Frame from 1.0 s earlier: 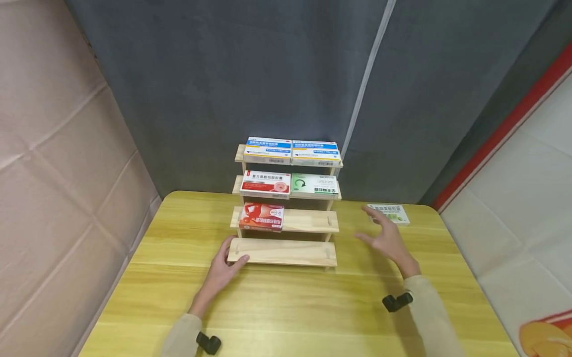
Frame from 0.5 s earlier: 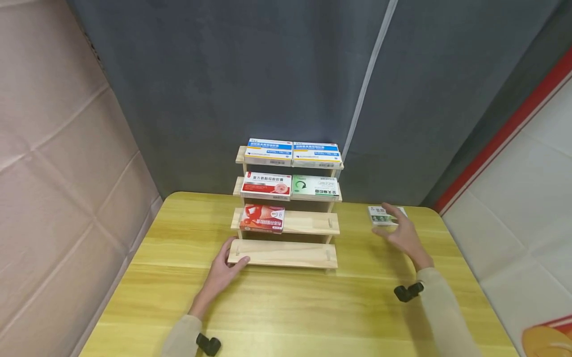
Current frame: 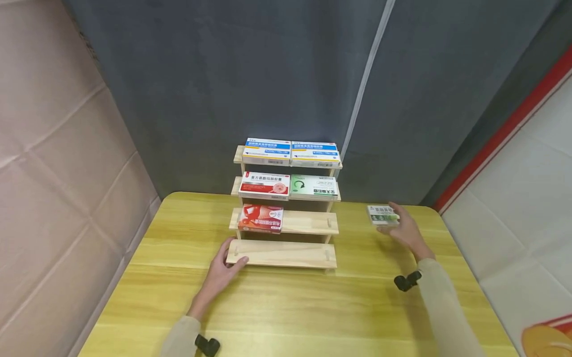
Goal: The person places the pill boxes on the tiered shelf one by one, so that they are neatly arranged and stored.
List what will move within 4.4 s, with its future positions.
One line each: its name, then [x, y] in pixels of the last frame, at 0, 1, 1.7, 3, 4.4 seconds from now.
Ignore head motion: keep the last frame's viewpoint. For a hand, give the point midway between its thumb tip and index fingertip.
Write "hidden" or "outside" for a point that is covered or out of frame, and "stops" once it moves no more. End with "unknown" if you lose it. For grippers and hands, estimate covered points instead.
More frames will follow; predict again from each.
white and green pill box: [384, 215] [386, 215] [379, 216] [377, 218] [393, 202]
right hand: [386, 216] [396, 225] [397, 228] [394, 228] [406, 220]

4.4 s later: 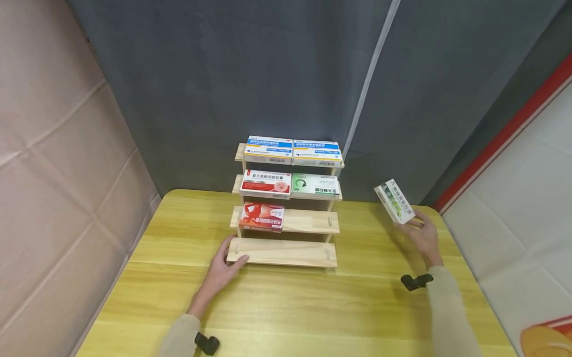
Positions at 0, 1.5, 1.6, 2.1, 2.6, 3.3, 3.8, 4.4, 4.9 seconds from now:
white and green pill box: [394, 201] [381, 183] [380, 183] [370, 184] [356, 191] [332, 210] [322, 221] [314, 222] [311, 220]
right hand: [406, 219] [398, 202] [397, 202] [390, 202] [378, 205] [356, 219] [344, 227] [335, 228] [331, 224]

